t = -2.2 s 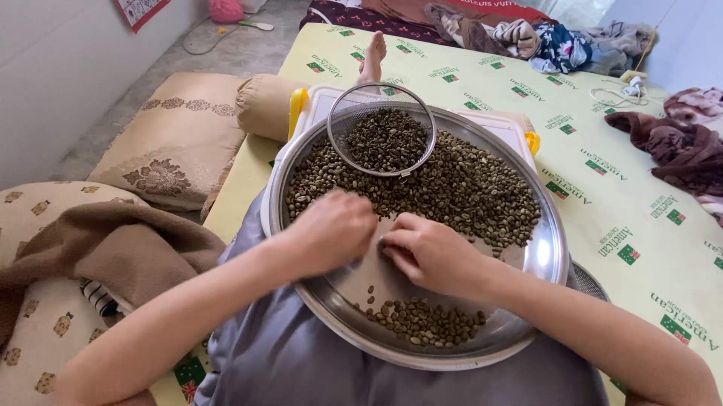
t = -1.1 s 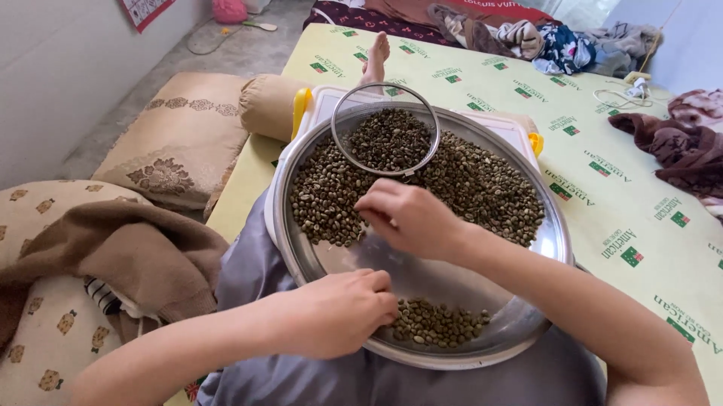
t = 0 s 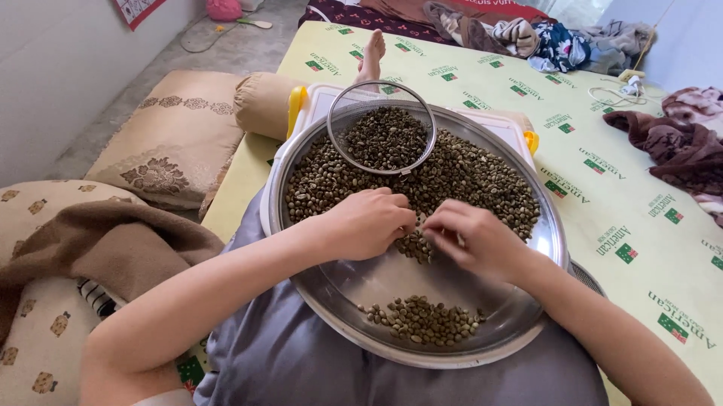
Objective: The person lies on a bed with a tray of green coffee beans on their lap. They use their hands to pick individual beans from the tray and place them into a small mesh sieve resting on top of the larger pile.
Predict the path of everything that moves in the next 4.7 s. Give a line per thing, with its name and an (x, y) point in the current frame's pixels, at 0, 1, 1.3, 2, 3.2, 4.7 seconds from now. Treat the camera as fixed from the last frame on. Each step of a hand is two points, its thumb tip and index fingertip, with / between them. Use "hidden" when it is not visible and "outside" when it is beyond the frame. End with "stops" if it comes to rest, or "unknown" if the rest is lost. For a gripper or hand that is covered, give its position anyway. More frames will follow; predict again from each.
left hand: (402, 232)/(404, 235) (404, 248)/(399, 248) (393, 171)/(390, 172) (403, 233)/(401, 228) (387, 165)/(386, 166) (409, 235)/(408, 230)
right hand: (427, 236)/(423, 234) (435, 240)/(427, 238) (426, 236)/(427, 233) (423, 243)/(429, 237) (413, 233)/(412, 231) (428, 198)/(423, 191)

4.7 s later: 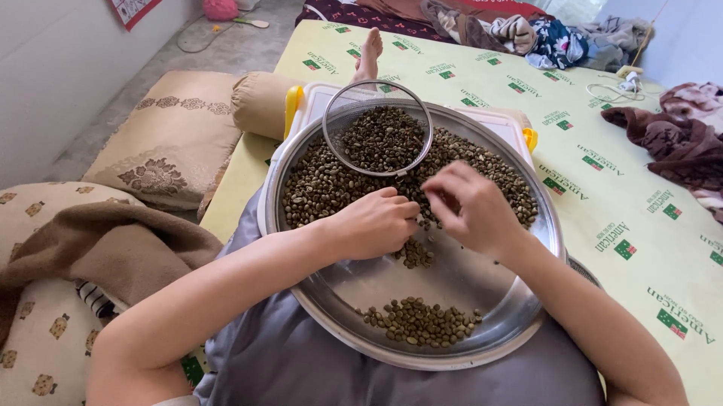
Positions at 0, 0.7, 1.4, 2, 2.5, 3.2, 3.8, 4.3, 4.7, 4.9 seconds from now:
left hand: (409, 235)/(407, 230) (403, 193)/(394, 194) (413, 248)/(408, 248) (405, 196)/(398, 193) (366, 158)/(361, 157) (415, 247)/(411, 244) (426, 255)/(419, 250) (428, 241)/(422, 240) (367, 161)/(370, 160) (389, 176)/(393, 175)
right hand: (428, 197)/(422, 191) (421, 245)/(425, 241) (416, 140)/(411, 116) (421, 249)/(421, 242) (424, 264)/(433, 262) (434, 258)/(440, 258) (438, 266)/(441, 263) (432, 268)/(443, 263) (413, 251)/(420, 247) (411, 254)/(417, 251)

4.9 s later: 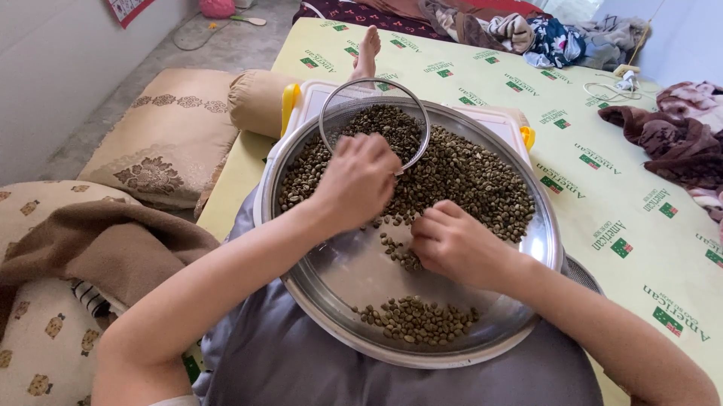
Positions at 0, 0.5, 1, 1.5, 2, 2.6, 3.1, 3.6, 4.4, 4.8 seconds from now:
small bunch of green coffee beans: (402, 254) (402, 254) (411, 263) (407, 260) (414, 263) (425, 260) (431, 272) (423, 290) (419, 295) hidden
left hand: (387, 175)/(391, 174) (403, 243)/(399, 243) (402, 238)/(396, 238) (360, 145)/(367, 145) (416, 255)/(416, 255) (413, 258)/(409, 257) (417, 256)/(413, 254) (415, 252)/(412, 250) (369, 135)/(370, 137) (402, 243)/(400, 238)
right hand: (409, 254)/(415, 250) (407, 158)/(410, 158) (432, 267)/(428, 263) (424, 261)/(428, 261) (408, 144)/(404, 133) (459, 233)/(447, 227) (456, 267)/(435, 263) (445, 288)/(429, 293) (427, 283)/(416, 281) (415, 268)/(413, 265)

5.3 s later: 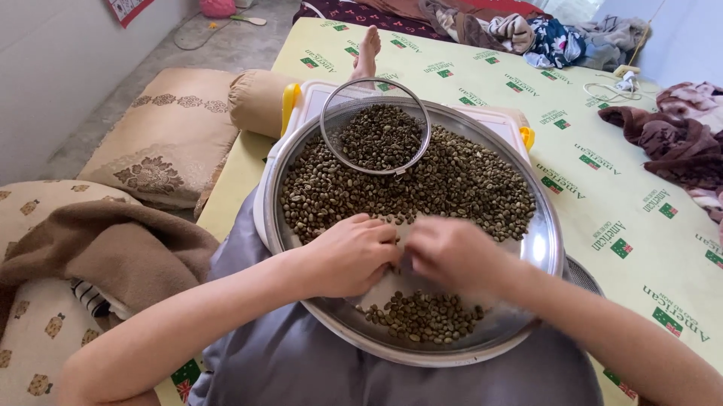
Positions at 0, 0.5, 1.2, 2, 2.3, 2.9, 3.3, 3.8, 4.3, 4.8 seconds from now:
small bunch of green coffee beans: hidden hidden hidden hidden hidden hidden (400, 216) (411, 233) (410, 238) (428, 243)
left hand: (386, 268)/(389, 265) (380, 250)/(383, 254) (369, 231)/(372, 231) (393, 240)/(388, 238) (382, 191)/(382, 194) (367, 158)/(379, 161) (379, 219)/(383, 209) (382, 223)/(390, 225) (389, 246)/(383, 238) (390, 243)/(394, 235)
right hand: (416, 252)/(414, 252) (415, 154)/(406, 144) (385, 234)/(387, 228) (419, 261)/(409, 259) (419, 250)/(407, 248) (431, 290)/(429, 289) (414, 221)/(409, 210) (419, 235)/(410, 231) (414, 241)/(415, 240) (400, 153)/(399, 146)

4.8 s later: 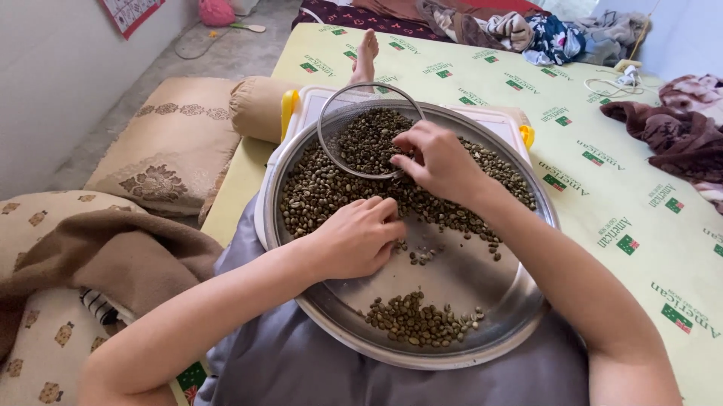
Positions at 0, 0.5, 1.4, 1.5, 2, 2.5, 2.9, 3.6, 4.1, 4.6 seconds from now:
left hand: (389, 246)/(393, 238) (385, 233)/(386, 230) (424, 249)/(420, 244) (426, 244)/(416, 242) (414, 217)/(408, 222) (377, 147)/(371, 145) (405, 237)/(406, 237) (370, 144)/(361, 142) (400, 222)/(396, 218) (398, 223)/(398, 223)
right hand: (397, 157)/(396, 150) (408, 240)/(403, 234) (406, 144)/(407, 143) (406, 150)/(403, 148) (438, 236)/(434, 233) (427, 249)/(426, 243) (413, 148)/(417, 147) (449, 243)/(441, 235) (429, 230)/(432, 224) (403, 143)/(399, 140)

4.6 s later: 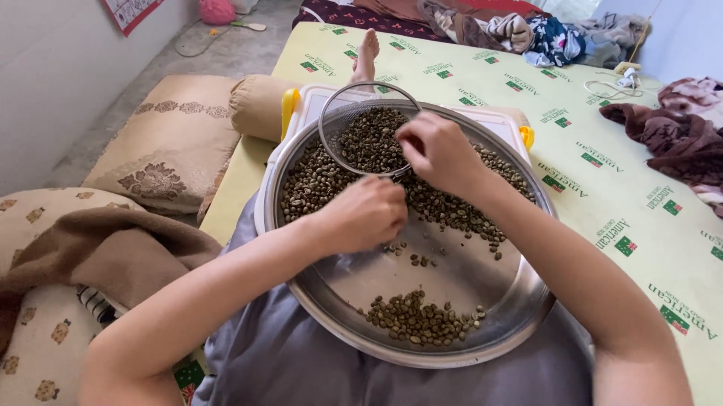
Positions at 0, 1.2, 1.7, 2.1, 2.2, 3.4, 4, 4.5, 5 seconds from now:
small bunch of green coffee beans: (407, 254) (407, 254) (407, 254) (407, 254) (407, 254) (407, 254) (412, 295) hidden hidden
left hand: (398, 224)/(397, 224) (381, 235)/(380, 231) (367, 167)/(372, 163) (385, 218)/(385, 216) (388, 248)/(384, 239) (369, 232)/(374, 225) (394, 277)/(405, 283) (400, 280)/(402, 281) (419, 269)/(422, 275)
right hand: (403, 144)/(399, 141) (402, 146)/(400, 133) (430, 230)/(431, 226) (445, 236)/(442, 234) (452, 244)/(446, 242) (400, 168)/(409, 168) (438, 285)/(420, 288) (430, 286)/(418, 290) (419, 199)/(420, 189)

